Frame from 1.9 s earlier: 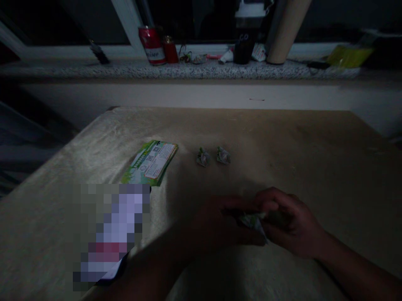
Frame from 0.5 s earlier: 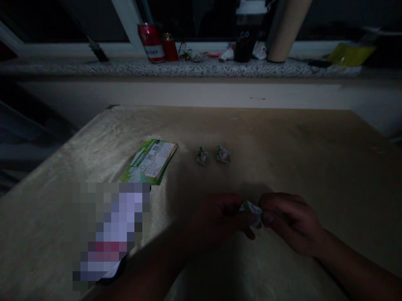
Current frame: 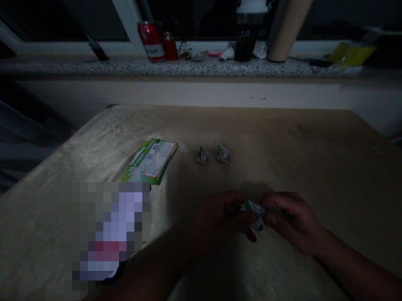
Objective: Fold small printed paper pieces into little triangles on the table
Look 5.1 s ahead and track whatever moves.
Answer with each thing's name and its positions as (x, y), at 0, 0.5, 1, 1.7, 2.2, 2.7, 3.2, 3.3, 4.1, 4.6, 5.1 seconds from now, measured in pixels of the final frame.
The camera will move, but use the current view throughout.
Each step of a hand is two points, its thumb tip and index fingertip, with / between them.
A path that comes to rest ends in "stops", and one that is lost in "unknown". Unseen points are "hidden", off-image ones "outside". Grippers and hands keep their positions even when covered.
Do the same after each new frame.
small green and white folded paper: (254, 213) (258, 223) (258, 215) (257, 218) (256, 217) (253, 215) (254, 217) (255, 217) (254, 215) (255, 223) (253, 227)
left hand: (264, 217)/(258, 218) (264, 226)/(261, 224) (262, 217)/(263, 219) (266, 225)/(258, 229) (268, 226)/(262, 236) (269, 234)/(266, 251) (264, 230)/(259, 246) (264, 230)/(260, 248) (264, 234)/(256, 247) (259, 224)/(251, 236) (255, 221)/(250, 232)
right hand: (262, 215)/(266, 226) (266, 218)/(271, 238) (270, 209)/(275, 232) (263, 215)/(268, 239) (262, 211)/(268, 235) (264, 212)/(268, 236) (259, 220)/(265, 242) (259, 220)/(267, 243) (259, 228)/(262, 249) (259, 228)/(265, 247) (256, 225)/(268, 247)

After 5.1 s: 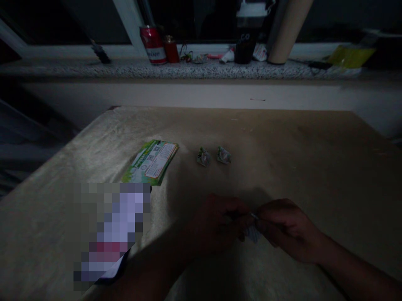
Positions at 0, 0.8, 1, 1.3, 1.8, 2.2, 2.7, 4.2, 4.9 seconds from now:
small green and white folded paper: (252, 227) (251, 226) (252, 221) (253, 221) (253, 222) (253, 222) (251, 212) (250, 204) (251, 212)
left hand: (255, 222)/(250, 233) (260, 221)/(251, 230) (255, 213)/(250, 221) (252, 213)/(245, 232) (255, 215)/(246, 231) (252, 216)/(249, 218) (256, 218)/(247, 223) (254, 213)/(244, 228) (248, 211)/(235, 227)
right hand: (256, 225)/(268, 248) (254, 222)/(277, 240) (257, 217)/(273, 238) (257, 216)/(271, 233) (256, 217)/(275, 237) (255, 220)/(275, 233) (258, 215)/(275, 232) (251, 210)/(264, 227) (252, 215)/(274, 232)

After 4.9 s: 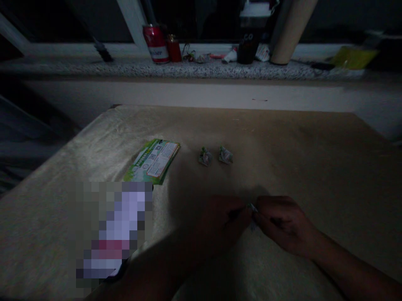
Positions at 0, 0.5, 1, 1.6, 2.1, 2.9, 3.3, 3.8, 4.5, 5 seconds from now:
small green and white folded paper: (253, 212) (253, 208) (250, 205) (249, 211) (248, 214) (248, 215) (249, 213) (251, 201) (261, 193) (270, 205)
left hand: (250, 211)/(237, 227) (251, 200)/(245, 222) (251, 202)/(243, 221) (248, 209)/(245, 217) (247, 209)/(248, 213) (246, 206)/(246, 213) (245, 202)/(243, 210) (239, 194)/(238, 200) (243, 206)/(245, 211) (268, 240)/(264, 233)
right hand: (254, 215)/(276, 232) (254, 206)/(262, 226) (253, 207)/(258, 224) (252, 205)/(252, 211) (250, 204)/(254, 215) (250, 205)/(255, 217) (251, 201)/(254, 213) (259, 190)/(259, 198) (275, 180)/(272, 185) (279, 185)/(277, 187)

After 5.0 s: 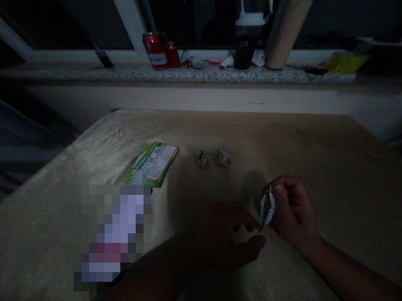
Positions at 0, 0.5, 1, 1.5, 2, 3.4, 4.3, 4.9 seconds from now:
small green and white folded paper: (267, 207) (258, 208) (242, 192) (243, 194) (246, 196) (248, 200) (251, 206) (249, 207)
left hand: (265, 241)/(260, 235) (260, 218)/(252, 219) (242, 194)/(245, 198) (242, 196)/(243, 198) (245, 199)/(245, 200) (247, 205)/(244, 204) (250, 210)/(246, 213) (249, 208)/(245, 205)
right hand: (275, 186)/(273, 189) (260, 197)/(260, 198) (248, 194)/(243, 195) (246, 196)/(245, 200) (248, 196)/(250, 206) (250, 201)/(251, 207) (252, 204)/(253, 212) (250, 207)/(253, 217)

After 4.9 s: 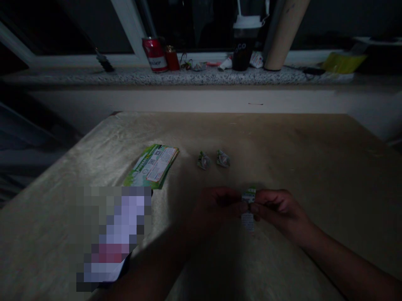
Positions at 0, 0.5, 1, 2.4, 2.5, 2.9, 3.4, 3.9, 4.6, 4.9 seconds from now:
small green and white folded paper: (248, 207) (248, 211) (249, 207) (239, 203) (240, 203) (239, 200) (241, 201) (239, 201) (241, 207) (243, 208)
left hand: (248, 209)/(245, 205) (247, 210)/(243, 209) (247, 208)/(245, 208) (243, 197)/(240, 205) (243, 197)/(239, 204) (239, 194)/(237, 203) (242, 199)/(239, 205) (245, 203)/(243, 212) (250, 208)/(245, 214) (244, 203)/(241, 207)
right hand: (249, 208)/(253, 217) (248, 206)/(252, 215) (250, 202)/(255, 211) (248, 206)/(244, 209) (248, 205)/(244, 207) (251, 205)/(245, 204) (249, 205)/(245, 206) (248, 206)/(246, 211) (248, 208)/(248, 218) (247, 206)/(247, 214)

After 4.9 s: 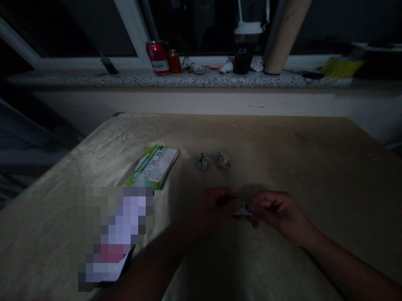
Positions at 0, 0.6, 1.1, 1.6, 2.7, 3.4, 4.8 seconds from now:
small green and white folded paper: (243, 209) (250, 196) (249, 197) (247, 195) (250, 202) (243, 188) (227, 160)
left hand: (245, 204)/(241, 208) (247, 206)/(251, 205) (246, 208)/(246, 203) (243, 203)/(244, 208) (253, 210)/(244, 204) (246, 201)/(243, 198) (240, 198)/(238, 188)
right hand: (247, 207)/(248, 216) (251, 206)/(250, 209) (250, 204)/(252, 214) (249, 201)/(253, 212) (250, 205)/(260, 212) (248, 203)/(244, 201) (229, 159)/(236, 164)

